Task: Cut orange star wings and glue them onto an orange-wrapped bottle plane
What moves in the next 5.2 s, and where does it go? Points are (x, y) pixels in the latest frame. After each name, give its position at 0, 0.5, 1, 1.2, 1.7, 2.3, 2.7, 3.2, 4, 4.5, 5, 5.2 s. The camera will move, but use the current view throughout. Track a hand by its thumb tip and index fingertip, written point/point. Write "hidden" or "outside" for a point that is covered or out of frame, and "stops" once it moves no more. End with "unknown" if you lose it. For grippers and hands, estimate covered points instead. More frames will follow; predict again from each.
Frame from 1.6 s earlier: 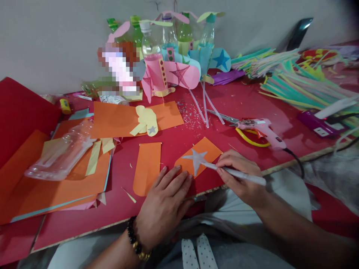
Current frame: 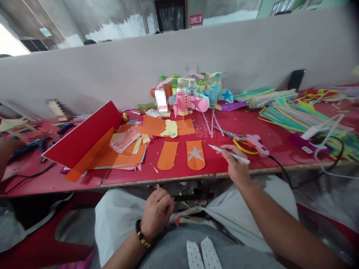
white marker pen: (229, 155) (227, 153) (215, 151) (215, 150) (213, 151) (214, 151) (221, 155) (218, 159) (210, 168) (213, 167) (212, 172) (216, 172)
orange rounded paper wing: (168, 155) (168, 155) (168, 155) (168, 155) (168, 155) (168, 155) (168, 155) (168, 155) (168, 155) (167, 156) (165, 164) (162, 163)
left hand: (170, 198)/(169, 210) (169, 202)/(169, 206) (169, 202)/(169, 205) (171, 202)/(168, 208) (171, 203)/(169, 208) (171, 203)/(168, 208) (168, 203)/(170, 205) (171, 201)/(168, 207) (168, 200)/(170, 204) (172, 180)/(172, 166) (164, 181)/(168, 177) (155, 177)/(159, 173)
right hand: (223, 150)/(222, 148) (221, 149)/(220, 148) (208, 151)/(208, 151) (207, 150)/(208, 151) (206, 152)/(207, 154) (207, 150)/(208, 152) (213, 153)/(210, 148) (209, 160)/(209, 155) (202, 174)/(202, 161) (203, 172)/(205, 160) (202, 177)/(202, 165) (204, 177)/(205, 166)

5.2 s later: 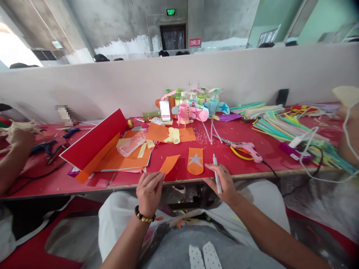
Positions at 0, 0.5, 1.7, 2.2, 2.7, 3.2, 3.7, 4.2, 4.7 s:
white marker pen: (217, 174) (240, 162) (213, 155) (213, 159) (214, 165) stops
orange paper wing with solid silver star: (195, 161) (195, 161) (183, 158) (183, 158) (184, 159) (187, 160) stops
orange rounded paper wing: (168, 166) (221, 165) (204, 161) (203, 163) (203, 163) (202, 160) stops
left hand: (162, 178)/(166, 174) (226, 186)/(227, 182) (175, 154)/(178, 148) (195, 181)/(195, 169) (196, 184)/(194, 170) (200, 189)/(201, 174) (200, 188)/(202, 175) (206, 190)/(207, 175) (206, 190)/(206, 176)
right hand: (206, 179)/(207, 168) (227, 164)/(236, 159) (206, 161)/(207, 154) (207, 164)/(208, 159) (209, 168)/(208, 163) stops

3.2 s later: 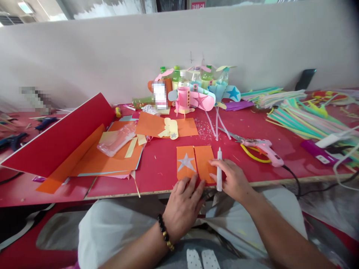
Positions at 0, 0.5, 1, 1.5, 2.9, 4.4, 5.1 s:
white marker pen: (219, 170) (221, 171) (221, 171) (221, 170) (240, 167) (225, 158) (224, 158)
orange rounded paper wing: (206, 164) (205, 161) (204, 158) (204, 158) (206, 161) (204, 156) (204, 156)
left hand: (202, 200)/(204, 182) (202, 201)/(205, 183) (210, 203)/(212, 183) (210, 204)/(211, 184) (207, 200)/(210, 184) stops
right hand: (213, 173)/(210, 165) (214, 175)/(211, 165) (214, 173)/(211, 164) (214, 173)/(211, 165) (234, 166)/(224, 158) (214, 155)/(214, 156) (214, 156)/(213, 157)

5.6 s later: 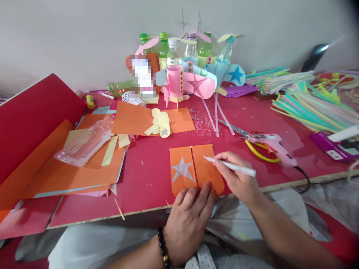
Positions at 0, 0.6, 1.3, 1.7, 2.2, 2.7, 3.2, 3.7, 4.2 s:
white marker pen: (231, 165) (231, 169) (231, 169) (232, 169) (232, 173) (232, 182) (236, 169) (231, 167) (235, 171)
left hand: (208, 214)/(215, 193) (208, 213)/(215, 193) (191, 149)/(207, 146) (195, 156)/(207, 150) stops
right hand: (216, 162)/(216, 163) (218, 165)/(216, 167) (217, 166)/(216, 166) (217, 166)/(216, 167) (218, 169)/(217, 171) (217, 179)/(215, 182) (221, 165)/(220, 165) (218, 163)/(216, 163) (221, 166)/(220, 168)

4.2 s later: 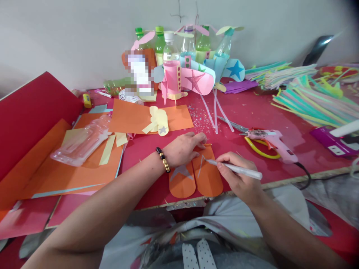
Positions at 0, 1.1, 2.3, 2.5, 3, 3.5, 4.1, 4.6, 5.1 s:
white marker pen: (234, 168) (247, 177) (222, 174) (222, 174) (224, 173) (231, 172) (245, 168) (245, 169) (241, 178)
right hand: (219, 163)/(219, 166) (228, 171)/(228, 174) (209, 171)/(206, 171) (209, 171)/(206, 170) (210, 170)/(208, 170) (217, 167)/(216, 168) (229, 162)/(228, 165) (229, 162)/(228, 165) (225, 175)/(223, 175)

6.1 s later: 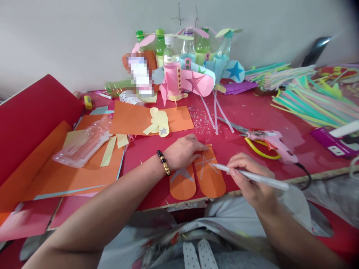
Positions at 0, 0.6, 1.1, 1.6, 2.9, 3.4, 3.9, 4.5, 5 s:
white marker pen: (249, 175) (250, 166) (248, 166) (248, 170) (233, 180) (234, 179) (248, 179) (258, 179) (265, 178)
left hand: (201, 155)/(210, 151) (198, 154)/(214, 154) stops
right hand: (232, 171)/(230, 172) (233, 159)/(232, 162) (233, 160)/(231, 162) (231, 165)/(230, 168) (219, 177)/(215, 175) (220, 175)/(217, 175) (230, 174)/(228, 175) (240, 172)/(239, 177) (243, 172)/(243, 176)

